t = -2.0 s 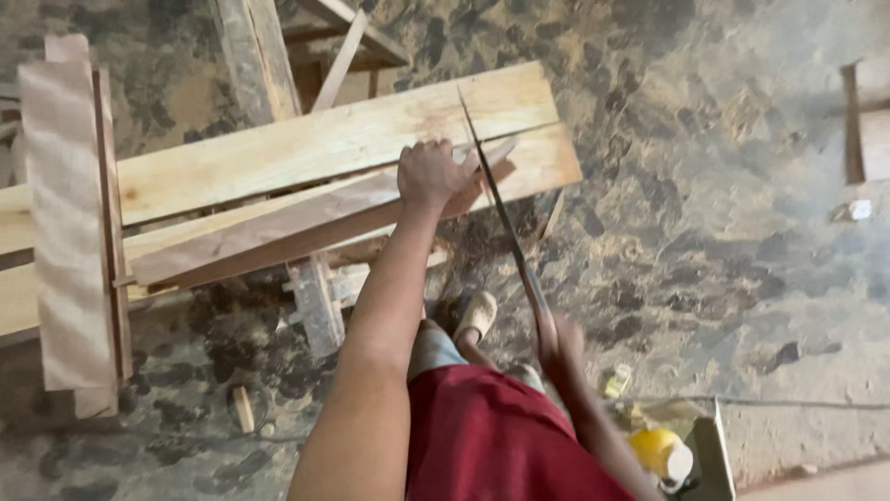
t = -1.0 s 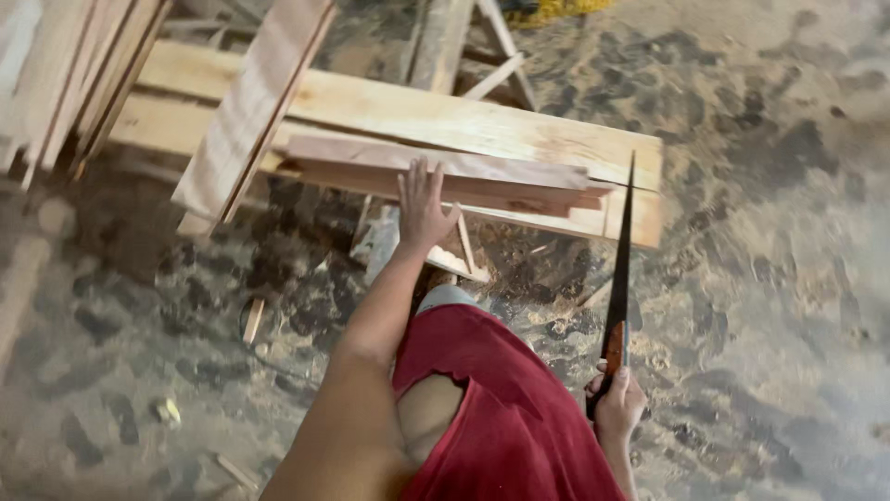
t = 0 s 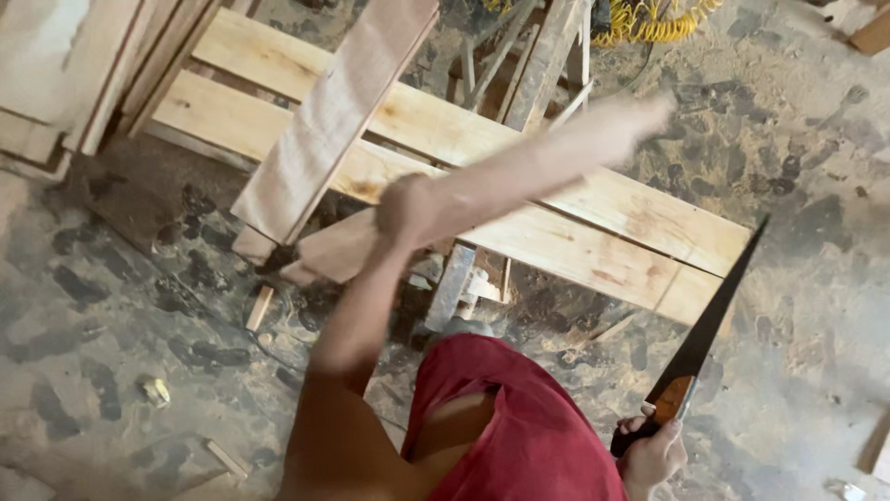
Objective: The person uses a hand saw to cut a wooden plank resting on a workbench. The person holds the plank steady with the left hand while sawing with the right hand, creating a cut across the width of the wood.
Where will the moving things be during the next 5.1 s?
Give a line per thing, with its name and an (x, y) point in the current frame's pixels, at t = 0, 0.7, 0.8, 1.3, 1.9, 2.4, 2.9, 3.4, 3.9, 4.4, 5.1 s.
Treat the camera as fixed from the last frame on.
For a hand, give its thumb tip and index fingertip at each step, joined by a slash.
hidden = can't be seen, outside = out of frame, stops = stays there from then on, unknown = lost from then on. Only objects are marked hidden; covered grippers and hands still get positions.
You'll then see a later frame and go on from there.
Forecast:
hand saw: (695, 348) (634, 295) (631, 292) (596, 288) (545, 273) (530, 246) (516, 267) (607, 335) (657, 398) (661, 408) (660, 363)
reddish wooden plank: (480, 191) (358, 111) (360, 106) (349, 88) (365, 100) (396, 109) stops
pale wooden plank: (42, 49) (42, 49) (42, 49) (42, 49) (42, 49) (42, 49) outside (608, 145) (730, 344) (708, 339) (674, 315)
left hand: (470, 204)/(431, 195) (375, 135)/(333, 94) (385, 154)/(335, 101) (377, 160)/(350, 109) (360, 198)/(324, 161) (252, 92)/(179, 30) (217, 86)/(156, 15) (439, 209)/(445, 127) (558, 315)/(591, 257) (532, 268)/(565, 239) (561, 296)/(586, 254)
right hand: (678, 423)/(646, 408) (639, 370)/(611, 369) (635, 367)/(607, 366) (606, 363)/(582, 365) (567, 346)/(548, 357) (536, 311)/(520, 317) (514, 336)/(501, 344) (557, 386)/(539, 379) (604, 456)/(584, 458) (615, 463)/(599, 456) (611, 432)/(605, 434)

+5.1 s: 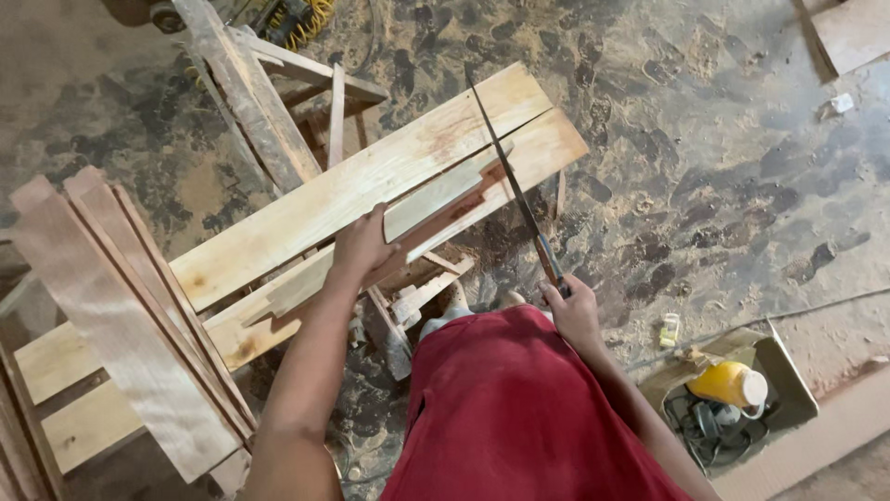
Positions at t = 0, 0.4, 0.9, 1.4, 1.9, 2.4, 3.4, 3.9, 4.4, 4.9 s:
hand saw: (521, 202) (511, 200) (494, 191) (478, 185) (501, 224) (511, 236) (508, 232) (504, 232) stops
pale wooden plank: (382, 237) (365, 248) (452, 166) (390, 204) (351, 225) (353, 225) (354, 225) stops
left hand: (406, 251)/(386, 203) (444, 175)/(417, 144) (430, 158)/(416, 177) (437, 162)/(420, 178) (448, 158)/(431, 176) (449, 159)/(434, 178) (451, 162)/(433, 178) (450, 164)/(431, 179) (448, 164)/(430, 183) (446, 166)/(428, 172)
right hand: (547, 287)/(548, 290) (538, 261)/(537, 277) (543, 243)/(539, 263) (528, 242)/(524, 268) (554, 276)/(548, 305) (571, 290)/(563, 321) (570, 295)/(562, 316) (552, 286)/(548, 305) (562, 313)/(554, 333) (568, 295)/(561, 321)

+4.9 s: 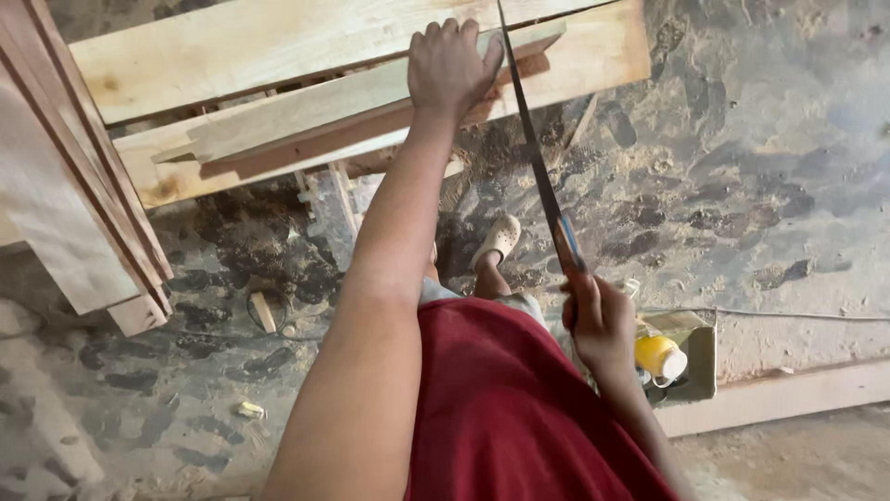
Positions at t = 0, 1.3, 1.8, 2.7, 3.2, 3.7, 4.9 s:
hand saw: (540, 167) (524, 132) (534, 158) (530, 176) (531, 171) (529, 173) (511, 100)
left hand: (495, 28)/(467, 26) (498, 31)/(463, 38) (500, 37)/(467, 48) (493, 42)/(458, 45) (492, 44)/(459, 41) (491, 43)/(458, 41) (478, 34)/(454, 39)
right hand: (588, 265)/(566, 285) (563, 219)/(545, 252) (574, 258)/(551, 278) (565, 269)/(546, 289) (568, 279)/(549, 295) (564, 279)/(546, 294) (544, 198)/(536, 214)

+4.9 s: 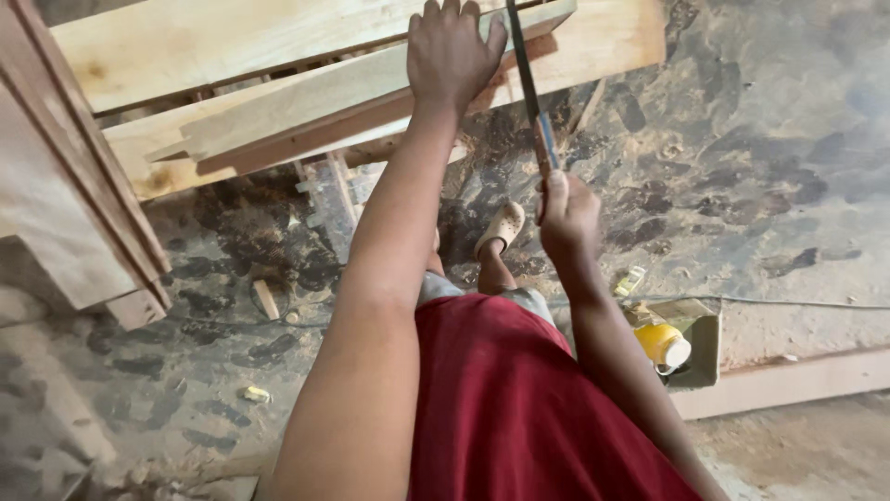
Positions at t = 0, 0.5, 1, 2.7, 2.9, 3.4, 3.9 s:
hand saw: (528, 86) (529, 20) (531, 52) (542, 158) (527, 85) (529, 82) (529, 77)
pale wooden plank: (359, 88) (365, 62) (363, 75) (353, 81) (355, 78) stops
left hand: (497, 17)/(470, 21) outside/(478, 8) (510, 4)/(476, 17) stops
right hand: (561, 190)/(552, 206) (557, 164)/(546, 189) (561, 180)/(548, 201) (572, 249)/(554, 266) (560, 201)/(551, 209) (560, 187)/(553, 202) (552, 196)/(551, 202)

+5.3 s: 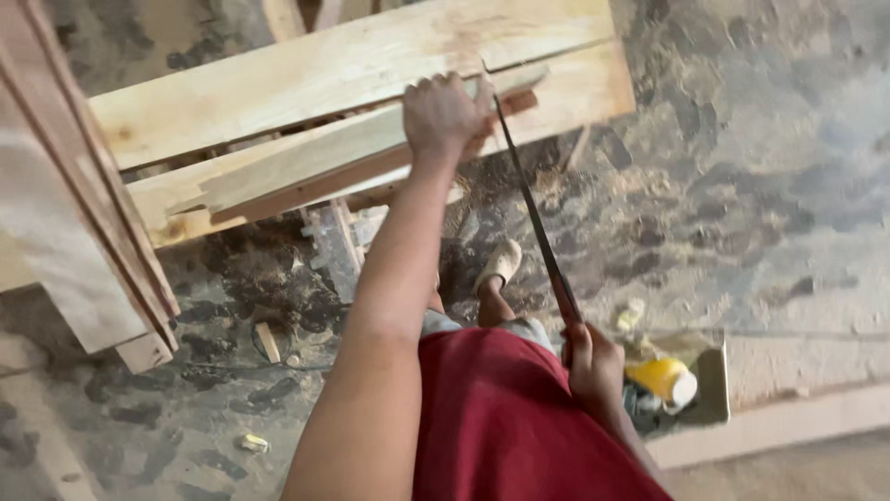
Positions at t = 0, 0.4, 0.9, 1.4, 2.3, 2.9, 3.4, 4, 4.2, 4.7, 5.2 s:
hand saw: (538, 230) (527, 192) (526, 188) (515, 171) (508, 128) (507, 132) (515, 153) (524, 202) (532, 232) (534, 224) (523, 220)
right hand: (575, 311)/(558, 323) (561, 279)/(552, 281) (562, 274)/(551, 293) (555, 263)/(546, 279) (553, 230)/(539, 254) (547, 241)/(538, 253) (551, 245)/(540, 264) (558, 283)/(548, 301) (567, 299)/(552, 323) (568, 302)/(560, 322) (562, 300)/(550, 315)

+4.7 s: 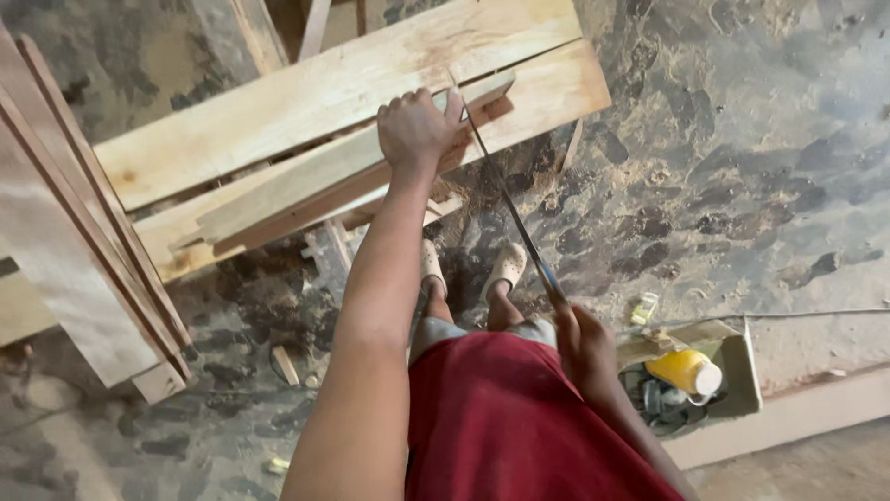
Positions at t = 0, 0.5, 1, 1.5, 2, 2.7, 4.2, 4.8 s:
hand saw: (520, 225) (510, 222) (511, 226) (513, 223) (512, 219) (550, 234) (562, 150) (554, 157)
pale wooden plank: (341, 170) (340, 168) (337, 167) (335, 166) (335, 169) (351, 164) (349, 204) (358, 209)
left hand: (452, 87)/(428, 116) (451, 89)/(426, 118) (450, 85)/(423, 119) (448, 85)/(423, 115) (449, 85)/(422, 113) (454, 86)/(425, 106) (353, 226)/(354, 233) (356, 200)/(324, 230)
right hand: (560, 300)/(556, 320) (555, 298)/(547, 314) (554, 307)/(548, 314) (558, 298)/(551, 319) (555, 295)/(547, 312) (602, 314)/(598, 325) (606, 228)/(603, 251) (609, 224)/(605, 244)

